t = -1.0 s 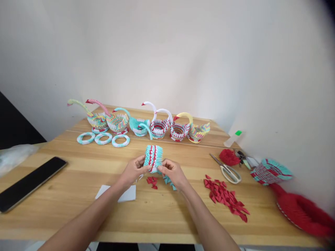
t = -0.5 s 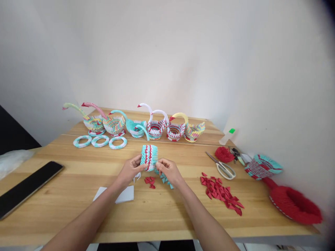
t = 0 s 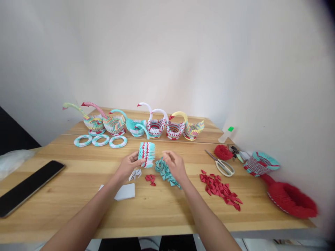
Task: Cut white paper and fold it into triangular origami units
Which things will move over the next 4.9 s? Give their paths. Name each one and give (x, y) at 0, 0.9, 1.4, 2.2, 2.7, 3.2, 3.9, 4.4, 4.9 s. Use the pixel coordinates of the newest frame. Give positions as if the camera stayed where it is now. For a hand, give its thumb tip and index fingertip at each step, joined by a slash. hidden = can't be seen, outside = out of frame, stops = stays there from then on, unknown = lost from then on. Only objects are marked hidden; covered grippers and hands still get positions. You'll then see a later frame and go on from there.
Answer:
turquoise triangular paper unit: hidden (179, 163) (159, 159) (159, 161) (157, 163) (158, 161) hidden hidden hidden
left hand: (146, 159)/(147, 151) (144, 159)/(147, 150) (146, 161)/(148, 150) (148, 161)/(150, 151) (148, 163)/(150, 152) (149, 162)/(150, 151) (150, 164)/(151, 152) (144, 158)/(144, 148) (143, 155)/(142, 145)
right hand: (164, 154)/(162, 155) (179, 164)/(179, 166) (160, 158)/(159, 155) (161, 159)/(161, 161) (159, 160)/(160, 163) (158, 159)/(158, 160) (155, 162)/(155, 165) (178, 155)/(175, 152) (181, 175)/(178, 171)

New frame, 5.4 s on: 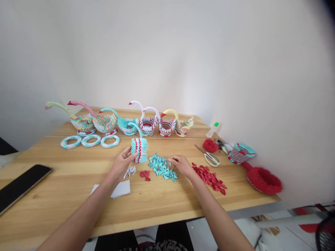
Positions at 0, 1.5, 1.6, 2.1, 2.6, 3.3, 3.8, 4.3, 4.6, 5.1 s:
turquoise triangular paper unit: (170, 162) (154, 154) (153, 153) (152, 157) stops
left hand: (138, 152)/(138, 143) (140, 153)/(141, 144) (140, 153)/(141, 145) (141, 156)/(142, 146) stops
right hand: (168, 160)/(168, 163) (153, 156)/(155, 155) (153, 156)/(155, 154) (153, 155)/(153, 157) (153, 155)/(153, 157) (153, 154)/(153, 157) (152, 155)/(153, 157) (152, 156)/(152, 157) (151, 157)/(152, 157) (151, 156)/(153, 154)

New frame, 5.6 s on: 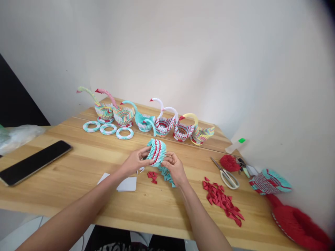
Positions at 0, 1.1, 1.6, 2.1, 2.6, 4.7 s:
turquoise, red and white origami basket: (156, 153) (155, 151) (153, 148) (150, 147) (151, 147) (151, 144)
left hand: (156, 161)/(155, 146) (155, 156)/(156, 145) (153, 154)/(153, 146) (132, 136)/(130, 132) (144, 153)/(143, 129) (147, 150)/(142, 129)
right hand: (162, 162)/(165, 155) (165, 157)/(161, 159) (156, 162)/(156, 156) (151, 152)/(148, 149) (157, 155)/(165, 135) (160, 148)/(163, 137)

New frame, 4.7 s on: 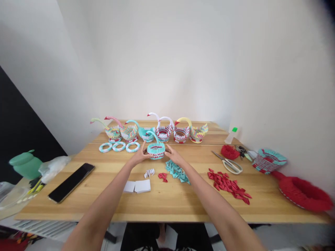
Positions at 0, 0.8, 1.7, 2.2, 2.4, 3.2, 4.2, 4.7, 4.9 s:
turquoise, red and white origami basket: (156, 151) (155, 143) (161, 148) (161, 148) (161, 148) (161, 146) (155, 153) stops
left hand: (153, 155)/(146, 140) (146, 143)/(144, 137) (146, 138)/(141, 129) unknown
right hand: (164, 152)/(164, 142) (171, 144)/(168, 138) (180, 151)/(179, 145) (179, 158)/(177, 154) (179, 159)/(177, 154) (163, 152)/(168, 137) (160, 144)/(159, 144) (157, 146)/(160, 148) (156, 146)/(159, 148)

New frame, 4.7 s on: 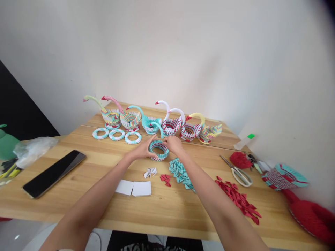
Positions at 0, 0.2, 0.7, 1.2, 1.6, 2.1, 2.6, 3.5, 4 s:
pile of turquoise paper units: (181, 174) (181, 174) (181, 174) (180, 176) (187, 176) (181, 165) (179, 163) (189, 171) (189, 171)
left hand: (157, 158)/(157, 133) (158, 158)/(157, 133) (156, 157)/(155, 133) (145, 146)/(145, 137) (140, 146)/(141, 139) stops
right hand: (162, 142)/(164, 144) (162, 142)/(164, 144) (173, 141)/(171, 137) (170, 173)/(167, 168) (191, 194)/(195, 173) (179, 173)/(182, 160) (177, 165)/(176, 161) (185, 204)/(182, 195) (158, 180)/(163, 177)

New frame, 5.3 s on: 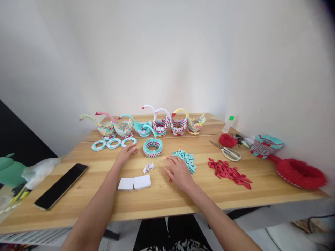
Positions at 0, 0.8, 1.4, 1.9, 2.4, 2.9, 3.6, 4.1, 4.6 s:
turquoise, red and white origami basket: (153, 148) (153, 148) (153, 148) (151, 145) (149, 143) (149, 142) (149, 143) (149, 142) (148, 138)
pile of turquoise paper units: (185, 160) (182, 158) (171, 154) (168, 149) stops
left hand: (137, 146)/(137, 144) (136, 146)/(137, 144) (137, 146)/(137, 144) (137, 146)/(137, 144) (140, 145)/(136, 137) (147, 150)/(143, 133) (149, 149)/(146, 134) (146, 151)/(144, 134) (139, 137)/(143, 133)
right hand: (168, 167)/(165, 160) (185, 158)/(184, 146) (169, 156)/(166, 145) (151, 153)/(152, 150) (159, 138)/(161, 130) (153, 147)/(156, 133) (153, 147)/(152, 136) (153, 149)/(154, 135) (161, 136)/(157, 133)

